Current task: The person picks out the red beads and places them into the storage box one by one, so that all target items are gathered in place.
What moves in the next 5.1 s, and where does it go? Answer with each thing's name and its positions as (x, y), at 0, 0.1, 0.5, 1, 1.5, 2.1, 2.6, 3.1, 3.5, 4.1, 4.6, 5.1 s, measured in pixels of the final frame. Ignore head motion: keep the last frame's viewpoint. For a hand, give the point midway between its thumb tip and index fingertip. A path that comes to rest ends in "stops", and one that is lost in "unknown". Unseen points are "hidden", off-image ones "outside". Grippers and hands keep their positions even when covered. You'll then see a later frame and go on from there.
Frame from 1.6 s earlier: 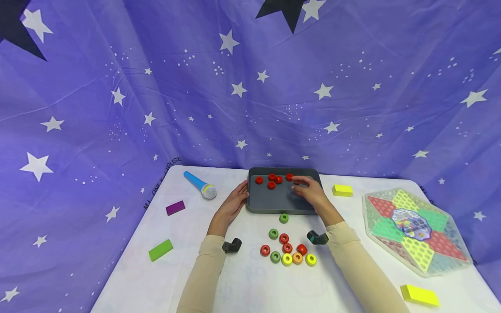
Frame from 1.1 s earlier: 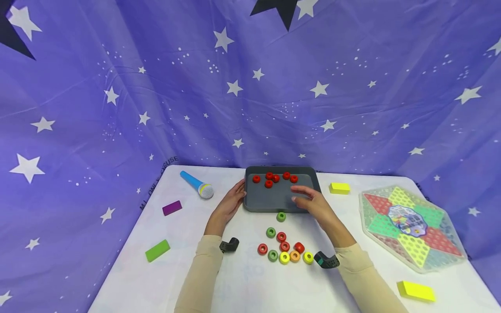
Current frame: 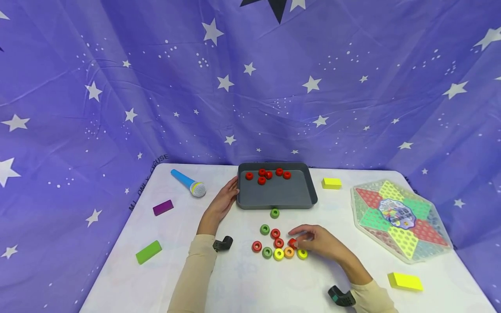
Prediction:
red ring bead: (293, 243) (292, 243) (293, 242) (292, 238) (293, 220) (288, 188) (281, 178) (278, 178) stops
right hand: (295, 243) (294, 244) (294, 246) (294, 243) (294, 224) (290, 189) (283, 177) (280, 178) (280, 179) (284, 177) (283, 188) (278, 216)

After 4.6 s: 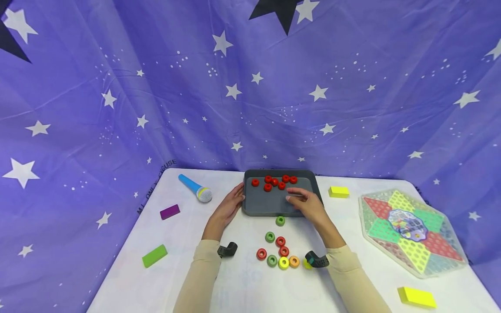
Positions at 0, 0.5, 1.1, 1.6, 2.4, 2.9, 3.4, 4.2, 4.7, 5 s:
red ring bead: (280, 242) (280, 242) (280, 242) (281, 241) (286, 232) (293, 206) (294, 188) stops
right hand: (289, 195) (284, 223) (279, 242) (279, 245) (285, 238) (293, 209) (295, 187) stops

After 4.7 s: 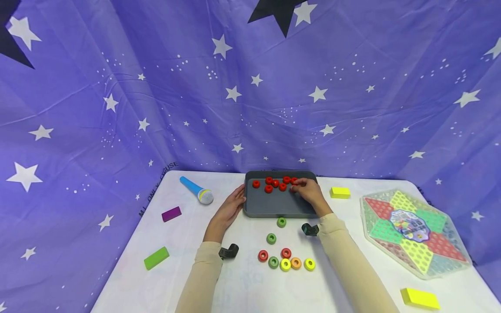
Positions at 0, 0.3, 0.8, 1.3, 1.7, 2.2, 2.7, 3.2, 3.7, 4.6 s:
red ring bead: (286, 253) (286, 253) (286, 253) (286, 253) (286, 253) (286, 252) (284, 250) (284, 244) (294, 217) (304, 183)
right hand: (296, 187) (298, 186) (303, 192) (297, 222) (292, 241) (287, 257) (284, 256) (284, 249) (295, 221) (304, 185)

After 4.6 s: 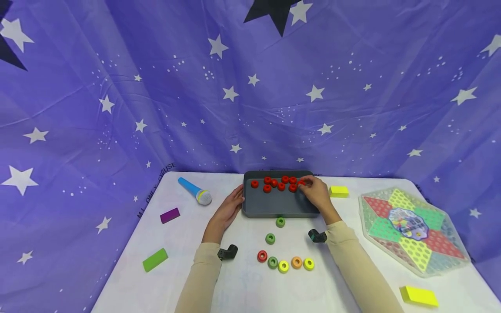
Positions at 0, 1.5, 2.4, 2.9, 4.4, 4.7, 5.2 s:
red ring bead: (262, 256) (262, 256) (262, 256) (262, 256) (268, 217) (265, 204) (262, 193)
right hand: (303, 184) (295, 188) (266, 241) (259, 257) (267, 222) (265, 207) (261, 195)

